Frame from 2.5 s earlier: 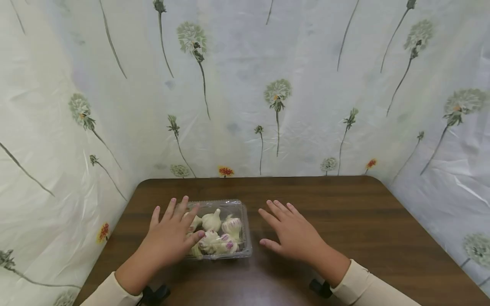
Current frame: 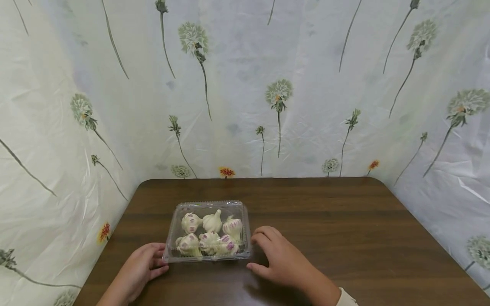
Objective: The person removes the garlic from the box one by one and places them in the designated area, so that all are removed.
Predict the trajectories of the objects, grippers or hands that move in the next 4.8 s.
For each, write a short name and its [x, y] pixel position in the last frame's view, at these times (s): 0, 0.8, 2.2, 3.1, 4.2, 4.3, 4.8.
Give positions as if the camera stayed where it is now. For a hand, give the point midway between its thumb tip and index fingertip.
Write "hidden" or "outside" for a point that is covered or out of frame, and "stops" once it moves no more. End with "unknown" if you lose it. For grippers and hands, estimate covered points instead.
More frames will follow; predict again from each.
left hand: [177, 243] [182, 252] [182, 256] [182, 260] stops
right hand: [258, 250] [259, 255] [260, 250] [260, 250] [259, 243] [258, 241] [260, 232]

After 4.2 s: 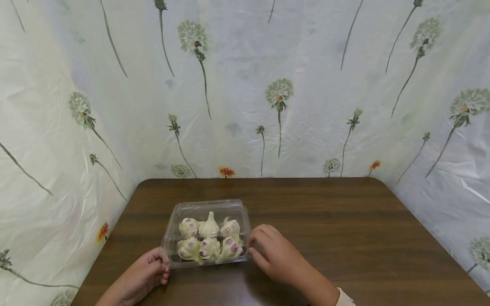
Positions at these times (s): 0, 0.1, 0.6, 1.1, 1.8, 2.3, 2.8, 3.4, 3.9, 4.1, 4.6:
clear plastic clamshell box: [207, 234] [207, 234] [207, 233] [208, 231] [209, 231] [208, 228] [209, 224] [209, 221] [211, 225] stops
left hand: [180, 260] [180, 260] [179, 261] [178, 251] [184, 236] stops
right hand: [258, 244] [258, 242] [259, 233] [259, 220] [258, 206] [259, 200] [258, 189] [259, 184] [259, 189] unknown

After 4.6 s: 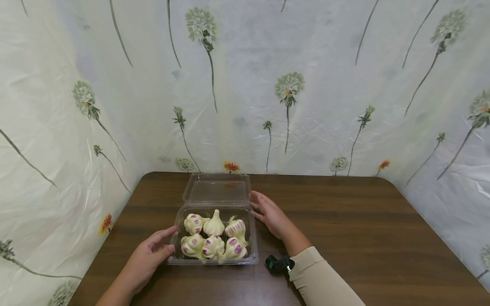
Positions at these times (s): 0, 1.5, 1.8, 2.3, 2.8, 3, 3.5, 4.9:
right hand: [263, 191] [258, 202] [253, 207] [245, 222] [242, 230] [242, 233] [243, 239] [240, 243]

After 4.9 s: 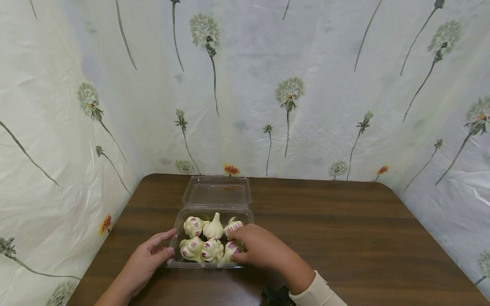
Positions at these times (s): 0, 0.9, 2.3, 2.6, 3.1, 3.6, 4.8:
purple-streaked garlic bulb: [233, 251] [232, 250] [236, 241] [238, 236] [242, 227] [251, 218] [275, 217]
right hand: [239, 246] [239, 246] [244, 234] [248, 229] [252, 221] [261, 214] [283, 213]

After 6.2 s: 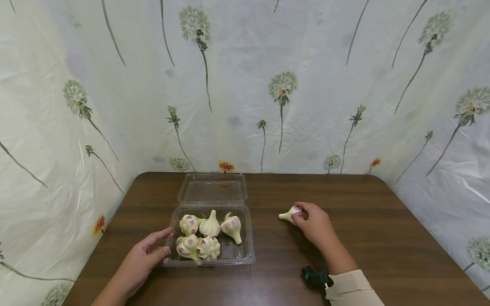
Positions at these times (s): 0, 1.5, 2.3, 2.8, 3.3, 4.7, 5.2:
right hand: [301, 206] [304, 206] [303, 201] [292, 203] [278, 210] [247, 221] [244, 221]

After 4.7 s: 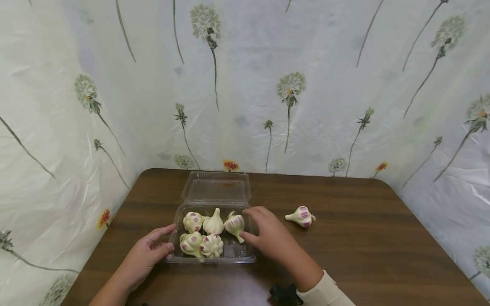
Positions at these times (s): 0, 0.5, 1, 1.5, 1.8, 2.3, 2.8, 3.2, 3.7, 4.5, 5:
purple-streaked garlic bulb: [234, 224] [234, 224] [234, 224] [234, 224] [234, 224] [234, 225] [232, 229] [232, 229] [234, 224] [236, 216] [241, 213]
right hand: [251, 220] [248, 220] [246, 220] [246, 223] [246, 224] [246, 225] [242, 225] [242, 225] [245, 221] [248, 214] [253, 210]

